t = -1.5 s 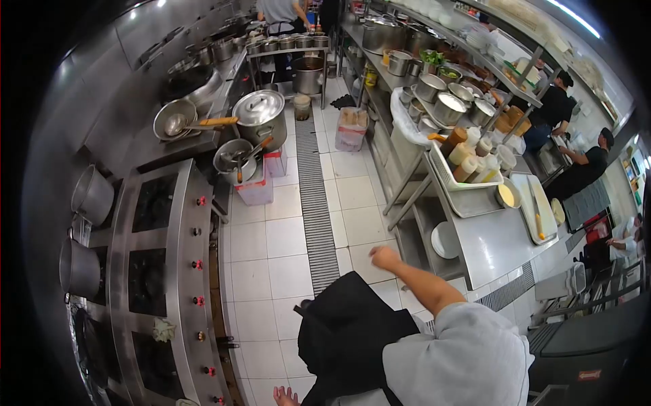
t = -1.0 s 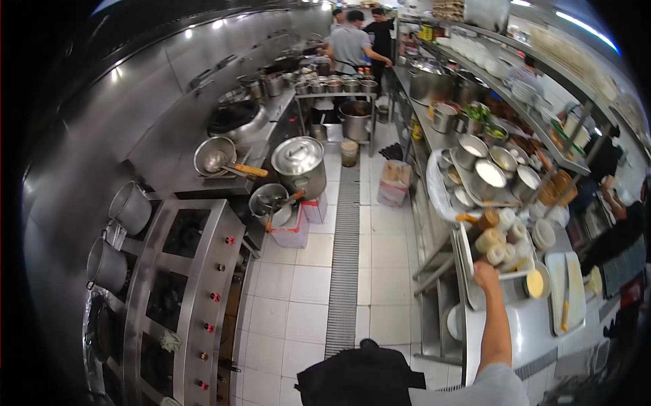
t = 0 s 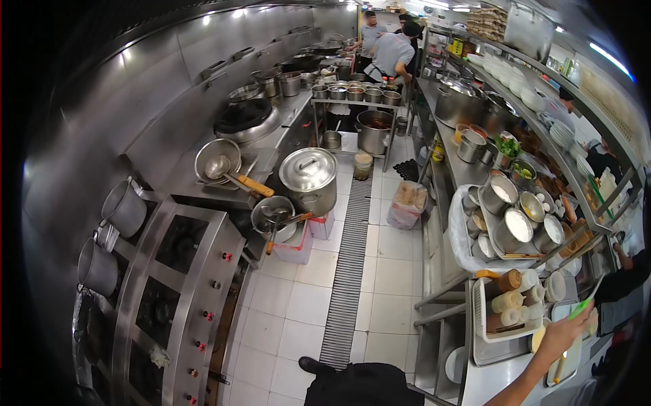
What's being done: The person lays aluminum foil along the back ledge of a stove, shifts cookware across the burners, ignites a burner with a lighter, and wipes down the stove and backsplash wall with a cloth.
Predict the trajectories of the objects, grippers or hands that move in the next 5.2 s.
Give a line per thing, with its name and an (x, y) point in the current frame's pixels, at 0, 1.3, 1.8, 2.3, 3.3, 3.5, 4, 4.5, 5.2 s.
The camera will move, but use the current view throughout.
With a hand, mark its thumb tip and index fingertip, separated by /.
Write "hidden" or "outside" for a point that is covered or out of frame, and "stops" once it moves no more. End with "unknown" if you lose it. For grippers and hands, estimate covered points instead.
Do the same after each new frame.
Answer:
green utility lighter: hidden (108, 332) (108, 342) (108, 339) (110, 335) (118, 339) (129, 361) (132, 368) (134, 370)

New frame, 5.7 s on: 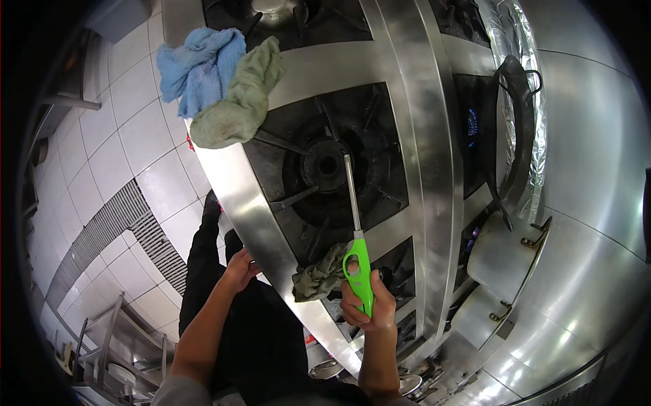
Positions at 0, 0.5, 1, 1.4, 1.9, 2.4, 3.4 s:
green utility lighter: (358, 252) (392, 272) outside outside outside outside outside
blue cloth: (199, 69) (199, 69) (214, 59) (202, 219) (242, 365) outside outside
left hand: (255, 251)/(261, 247) (194, 209)/(175, 189) (228, 98)/(233, 39) (348, 308)/(372, 271) outside outside outside
right hand: (380, 271)/(352, 269) (402, 289)/(374, 285) (390, 389)/(372, 377) outside outside outside outside

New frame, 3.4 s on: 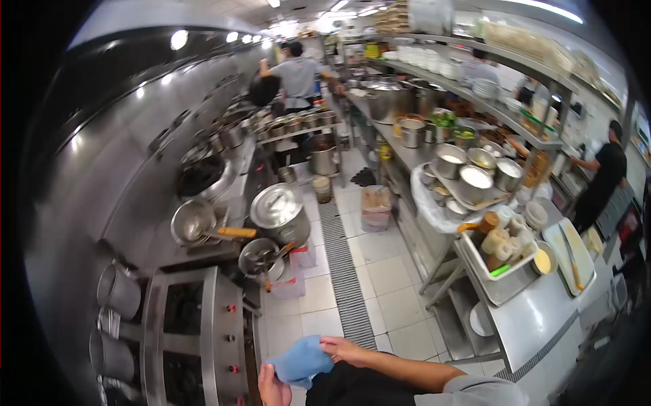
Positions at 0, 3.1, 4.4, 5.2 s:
blue cloth: (302, 361) hidden (176, 305) (158, 317)

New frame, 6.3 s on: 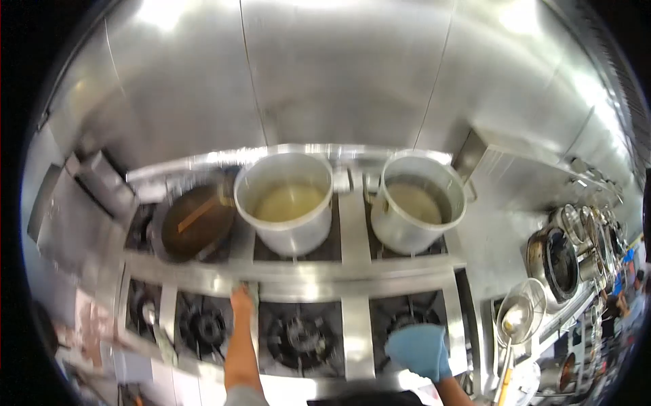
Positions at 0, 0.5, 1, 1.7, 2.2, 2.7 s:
blue cloth: (419, 350) (471, 315) (474, 318) (457, 324) (479, 300) (524, 144)
small crumpled green rag: (248, 292) (269, 293) (265, 293) (251, 291) (249, 294) (250, 296)
left hand: (249, 293)/(245, 287) (279, 305)/(272, 302) (279, 299)/(273, 294) (254, 289)/(250, 290) (249, 291)/(250, 292) (248, 292)/(249, 295)
right hand: (404, 354)/(406, 346) (471, 321)/(470, 315) (476, 313)/(474, 307) (476, 286)/(471, 279) (508, 249)/(497, 240) (543, 137)/(531, 124)

